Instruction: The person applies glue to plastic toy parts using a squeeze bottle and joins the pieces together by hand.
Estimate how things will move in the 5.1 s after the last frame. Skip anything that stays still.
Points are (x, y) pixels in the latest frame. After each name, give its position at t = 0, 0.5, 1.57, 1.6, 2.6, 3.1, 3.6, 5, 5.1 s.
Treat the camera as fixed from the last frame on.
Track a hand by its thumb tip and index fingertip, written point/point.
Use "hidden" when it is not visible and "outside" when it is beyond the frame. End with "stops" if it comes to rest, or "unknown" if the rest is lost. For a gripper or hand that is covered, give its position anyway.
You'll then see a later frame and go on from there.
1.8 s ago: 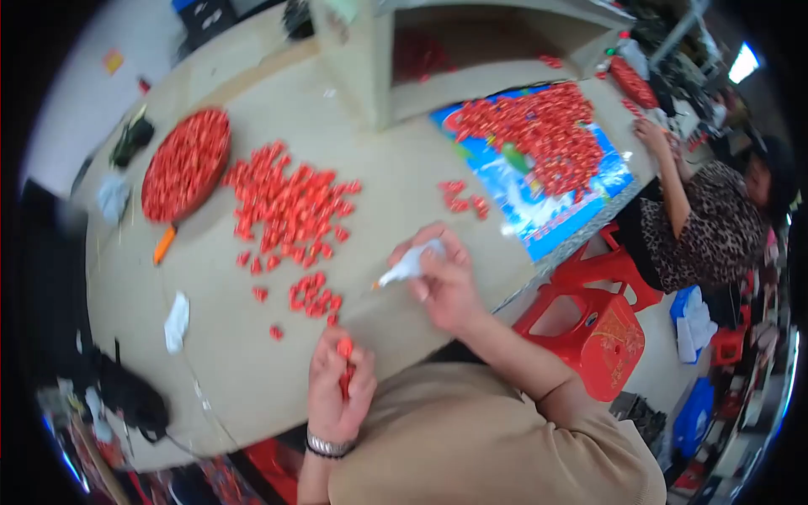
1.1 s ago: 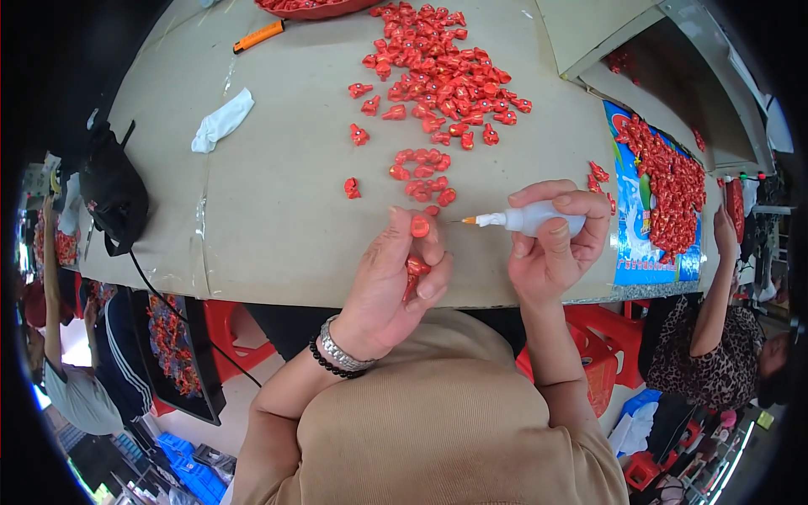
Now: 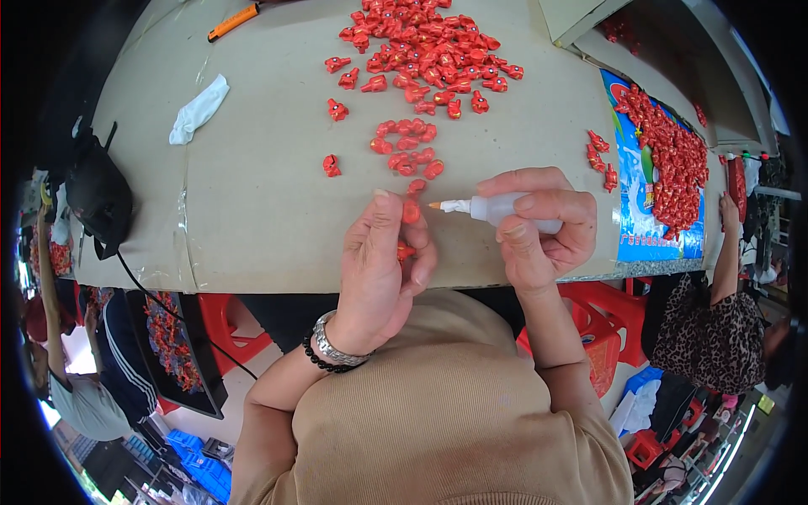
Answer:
white squeeze glue bottle: (502, 208) (503, 209) (517, 207) (517, 207) (513, 207) (516, 206) stops
right hand: (500, 217)/(526, 199) (501, 218)/(528, 204) (519, 216)/(544, 201) (520, 216)/(544, 200) (525, 212)/(543, 199) (529, 209)/(544, 197) (534, 205)/(546, 194) (538, 199)/(543, 189) (544, 200)/(550, 189)

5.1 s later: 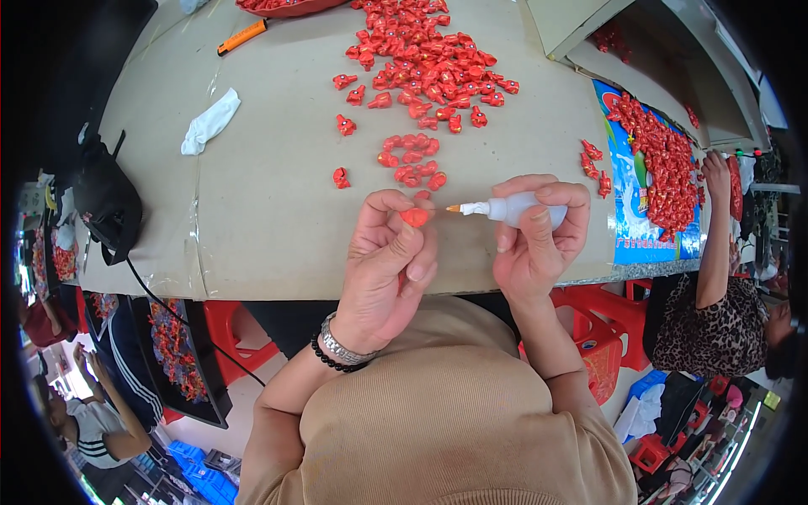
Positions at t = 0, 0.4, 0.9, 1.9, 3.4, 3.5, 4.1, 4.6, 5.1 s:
white squeeze glue bottle: (518, 210) (512, 224) (517, 230) (543, 200) (561, 126) (533, 144) (440, 197) (684, 193) (659, 189)
red plastic toy body: (415, 217) (413, 220) (410, 215) (423, 218) (402, 220) (392, 218) (341, 196) (352, 198) (388, 209)
red plastic toy body: hidden hidden hidden hidden (387, 273) (378, 274) (344, 251) (353, 251) (382, 261)
left hand: (408, 221)/(409, 209) (411, 227)/(401, 209) (404, 218)/(406, 206) (416, 223)/(426, 206) (390, 222)/(400, 214) (381, 223)/(392, 211) (336, 204)/(348, 191) (344, 202)/(362, 186) (380, 210)/(393, 204)
right hand: (541, 206)/(546, 197) (526, 227)/(543, 215) (530, 241)/(550, 225) (563, 209)/(575, 194) (519, 122)/(526, 111) (490, 150)/(494, 141) (457, 187)/(447, 177) (666, 163)/(670, 162) (640, 164)/(642, 165)

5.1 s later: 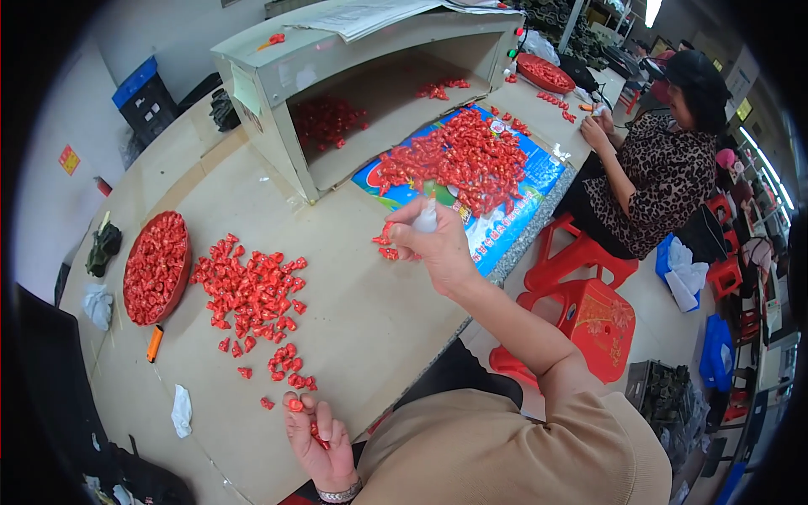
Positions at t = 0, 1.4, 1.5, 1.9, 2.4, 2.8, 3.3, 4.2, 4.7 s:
white squeeze glue bottle: (427, 218) (335, 358) (336, 360) (339, 364) (337, 359) (345, 363) (350, 371) (365, 331) (369, 337)
red plastic toy body: (294, 405) (308, 400) (310, 400) (314, 400) (298, 389) (307, 389) (313, 391) (329, 375) (338, 366)
red plastic toy body: (316, 433) (307, 419) (309, 420) (309, 421) (316, 418) (322, 414) (324, 414) hidden hidden
left hand: (291, 409)/(294, 401) (313, 400)/(309, 391) (317, 401)/(312, 393) (326, 402)/(316, 393) (293, 395)/(304, 388) (292, 388)/(314, 385) (297, 387)/(315, 389) (315, 370)/(330, 371) (324, 378)/(329, 383)
right hand: (393, 226)/(398, 222) (317, 384)/(315, 378) (318, 386)/(319, 379) (317, 389)/(323, 383) (314, 380)/(305, 366) (320, 381)/(318, 373) (324, 383)/(323, 377) (344, 348)/(343, 344) (350, 356)/(346, 351)

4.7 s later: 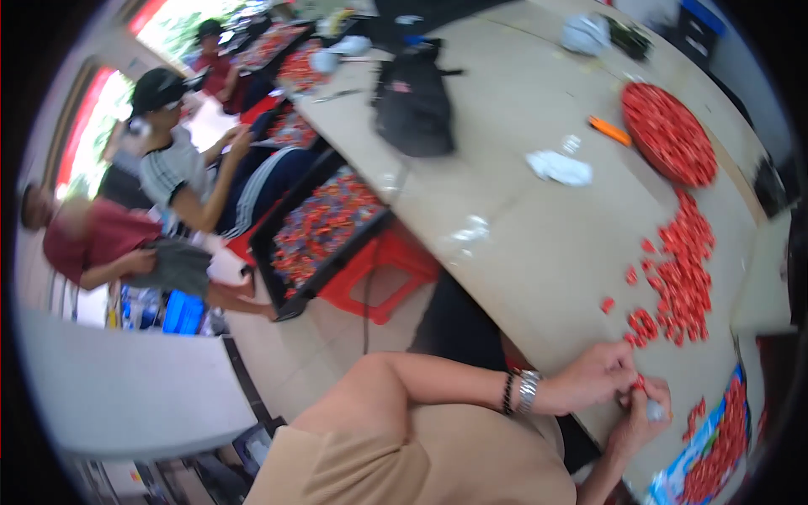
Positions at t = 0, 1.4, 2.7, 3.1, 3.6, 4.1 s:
white squeeze glue bottle: (655, 410) (683, 447) (673, 403) (667, 401) (660, 406) (652, 402)
red plastic toy body: (638, 383) (678, 417) hidden (691, 414) stops
red plastic toy body: hidden (623, 370) (619, 351) (619, 355) stops
red plastic toy body: hidden (596, 381) (592, 367) (588, 367) stops
left hand: (635, 373)/(628, 377) (617, 375)/(639, 364) (615, 345)/(623, 349) (613, 349)/(624, 350) (611, 338)/(624, 350) (610, 341)/(624, 353)
right hand: (636, 387)/(643, 385) (682, 427)/(685, 425) (670, 412)/(685, 405) (665, 412)/(679, 406) (653, 416)/(670, 411) (640, 408)/(658, 409)

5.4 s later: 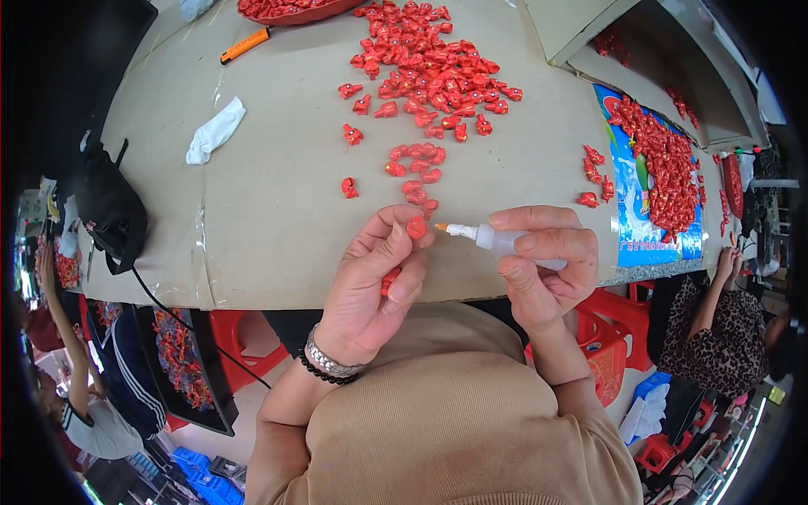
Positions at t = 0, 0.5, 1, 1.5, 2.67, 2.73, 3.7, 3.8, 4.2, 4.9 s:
left hand: (394, 224)/(415, 215) (395, 226)/(407, 213) (396, 229)/(396, 215) (395, 228)/(398, 213) (394, 226)/(424, 218) (393, 226)/(424, 219) (395, 228)/(423, 222) stops
right hand: (500, 259)/(528, 243) (500, 266)/(529, 247) (498, 273)/(523, 251) (498, 263)/(525, 244) (519, 237)/(538, 217) (517, 242)/(536, 221) (512, 242)/(531, 221) (513, 240)/(532, 220) (513, 239)/(535, 220) (523, 237)/(538, 217)

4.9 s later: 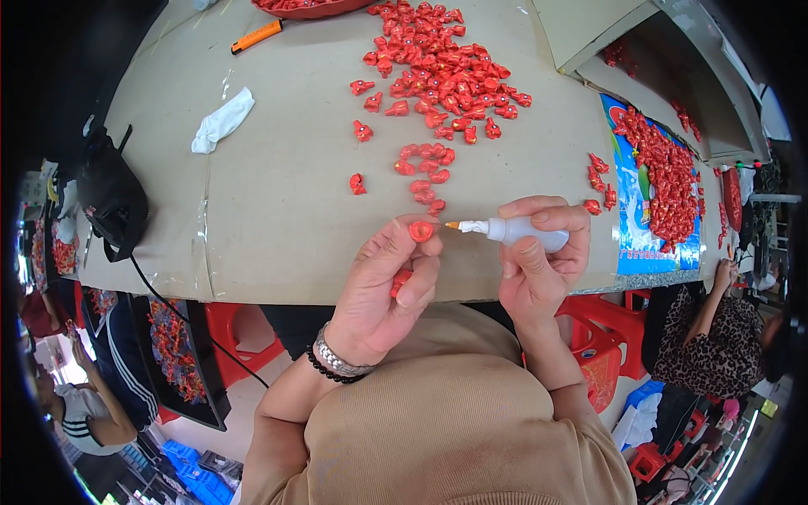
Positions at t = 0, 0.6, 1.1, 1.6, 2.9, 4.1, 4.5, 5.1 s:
white squeeze glue bottle: (518, 231) (510, 190) (463, 212) (512, 226) (498, 249) (493, 241) (502, 242) (498, 253)
red plastic toy body: (420, 231) (340, 216) (350, 219) (402, 234) (430, 248) (435, 247) (439, 249) (442, 255)
small red plastic toy cap: (437, 206) (437, 206) (447, 212) (459, 219) (446, 250) (446, 245) (458, 246) (459, 253)
red plastic toy body: (399, 280) (332, 271) (334, 281) (383, 296) hidden hidden hidden hidden
left hand: (398, 220)/(430, 224) (315, 213)/(350, 205) (327, 223)/(350, 209) (394, 235)/(402, 219) (424, 255)/(421, 241) (433, 254)/(427, 245) (434, 256)/(428, 251) (442, 258)/(439, 255)
right hand: (531, 240)/(545, 221) (492, 205)/(509, 173) (443, 219)/(458, 197) (462, 226)/(468, 208) (442, 266)/(458, 245) (443, 261)/(458, 243) (456, 254)/(463, 233) (448, 266)/(460, 249)

